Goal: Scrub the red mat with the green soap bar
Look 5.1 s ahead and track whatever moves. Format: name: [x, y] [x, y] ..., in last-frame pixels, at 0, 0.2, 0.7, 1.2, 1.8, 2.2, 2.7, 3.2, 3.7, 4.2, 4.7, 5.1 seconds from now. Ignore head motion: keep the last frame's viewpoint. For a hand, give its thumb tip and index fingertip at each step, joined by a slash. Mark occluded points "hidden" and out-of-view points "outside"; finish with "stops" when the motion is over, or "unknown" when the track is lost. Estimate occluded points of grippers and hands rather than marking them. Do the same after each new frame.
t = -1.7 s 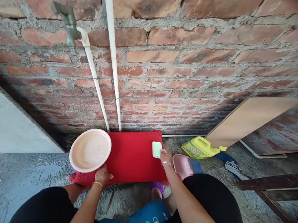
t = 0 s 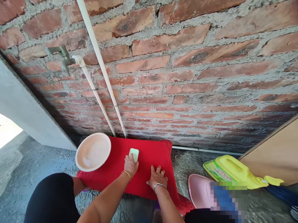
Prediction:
green soap bar: [134, 155] [127, 148] [144, 152] [135, 147] [129, 153] [126, 145] [150, 153] [134, 163] [119, 156] [118, 161] [131, 167] [133, 175]
left hand: [134, 161]/[130, 154] [130, 154]/[125, 149] [145, 156]/[140, 150] [139, 152]/[134, 148] [133, 158]/[128, 154] [131, 147]/[125, 145] [153, 160]/[147, 152] [136, 172]/[131, 163] [122, 160]/[117, 156] [122, 166]/[117, 160] [133, 174]/[129, 165] [134, 182]/[131, 173]

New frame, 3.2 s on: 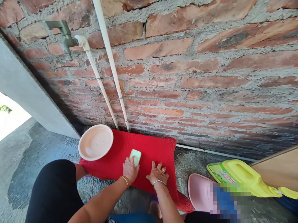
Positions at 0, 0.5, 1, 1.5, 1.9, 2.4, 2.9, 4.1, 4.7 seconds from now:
green soap bar: [135, 157] [121, 149] [120, 154] [132, 161] [134, 169] [118, 164] [111, 163] [119, 157] [117, 161]
left hand: [137, 166]/[133, 157] [124, 153]/[118, 149] [123, 158]/[118, 153] [134, 167]/[130, 159] [134, 175]/[131, 166] [120, 170]/[115, 163] [113, 169]/[109, 162] [122, 162]/[117, 156] [119, 167]/[115, 159]

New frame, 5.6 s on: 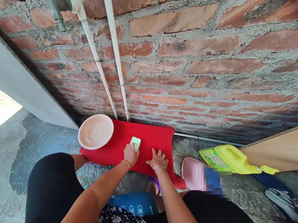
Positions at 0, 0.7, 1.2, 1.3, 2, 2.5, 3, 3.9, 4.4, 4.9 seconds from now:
green soap bar: [135, 144] [139, 142] [120, 145] [133, 150] [132, 165] [110, 151] [111, 147] [126, 168] [118, 157] [129, 160]
left hand: [137, 151]/[133, 144] [141, 148]/[136, 141] [123, 150]/[119, 145] [134, 157]/[131, 150] [131, 174]/[130, 163] [113, 157]/[109, 151] [113, 152]/[109, 146] [121, 173]/[125, 162] [107, 163]/[109, 152] [111, 163]/[110, 151]
right hand: [148, 161]/[153, 149] [147, 160]/[153, 149] [148, 161]/[153, 149] [149, 161]/[153, 149] [148, 160]/[153, 149] [148, 160]/[153, 149] [148, 160]/[153, 149] [127, 177]/[128, 164] [117, 166]/[122, 152] unknown

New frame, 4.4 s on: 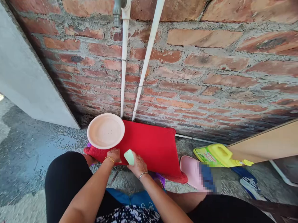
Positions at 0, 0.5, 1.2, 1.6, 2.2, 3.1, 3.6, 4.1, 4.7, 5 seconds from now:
green soap bar: [130, 157] [141, 160] [156, 164] [170, 164] [173, 158] [143, 149] [163, 148] [177, 154] [162, 146] [164, 145]

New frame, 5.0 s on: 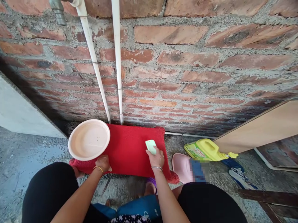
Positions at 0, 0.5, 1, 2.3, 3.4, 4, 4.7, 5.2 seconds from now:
green soap bar: [151, 147] [161, 148] [157, 150] [115, 138] [159, 145] [143, 137] [150, 129] [150, 134]
right hand: [148, 150]/[153, 147] [155, 150]/[161, 149] [152, 153]/[157, 151] [115, 143]/[117, 138] [156, 148]/[160, 146] [141, 140]/[144, 137] [148, 133]/[151, 131] [142, 136]/[146, 134]

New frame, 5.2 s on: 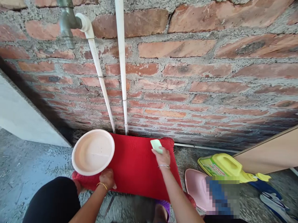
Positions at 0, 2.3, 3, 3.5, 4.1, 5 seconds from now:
green soap bar: [157, 146] [173, 157] [141, 154] [162, 172] [164, 177] [187, 196]
right hand: [148, 148]/[152, 146] [168, 159]/[173, 159] [140, 161]/[144, 155] [154, 177]/[158, 171] [163, 184]/[170, 176] [195, 209]/[190, 192]

